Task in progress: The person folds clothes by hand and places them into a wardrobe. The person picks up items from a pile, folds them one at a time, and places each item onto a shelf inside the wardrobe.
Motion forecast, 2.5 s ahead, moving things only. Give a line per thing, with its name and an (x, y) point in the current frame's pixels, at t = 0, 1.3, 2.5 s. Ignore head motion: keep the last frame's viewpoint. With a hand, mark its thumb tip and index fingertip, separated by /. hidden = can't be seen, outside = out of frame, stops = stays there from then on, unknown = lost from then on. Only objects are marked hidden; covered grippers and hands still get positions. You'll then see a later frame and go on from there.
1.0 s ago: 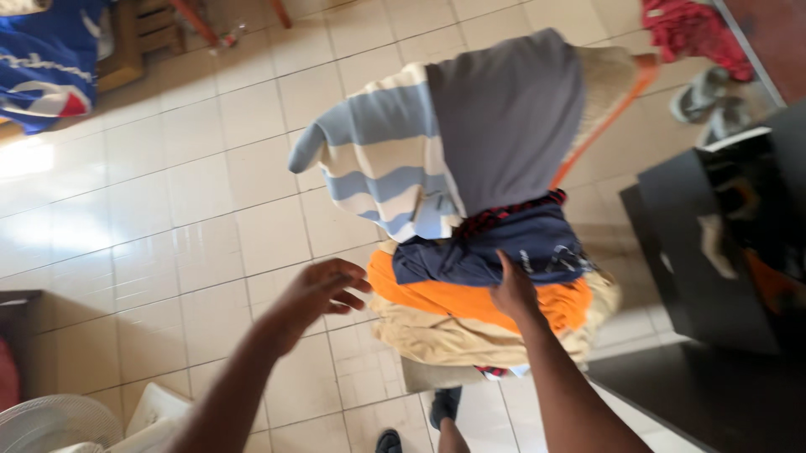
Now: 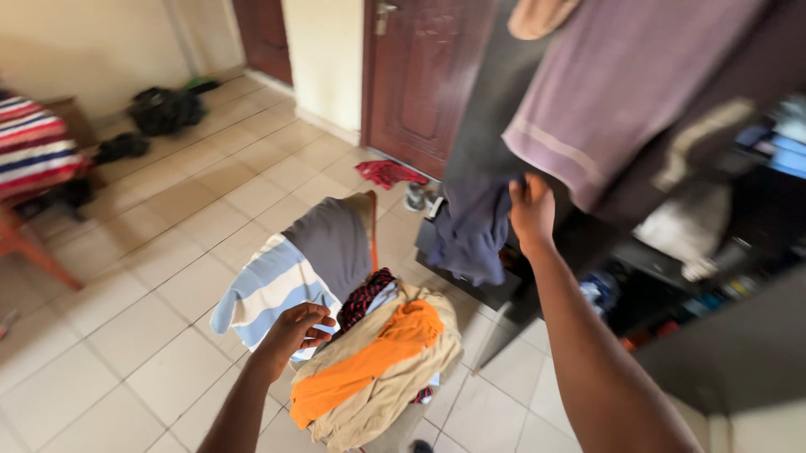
navy blue garment: (471, 229) outside outside
left hand: (317, 315)/(327, 318) (592, 364)/(590, 362) (644, 382)/(611, 358)
right hand: (512, 184)/(518, 179) outside outside/(622, 395)

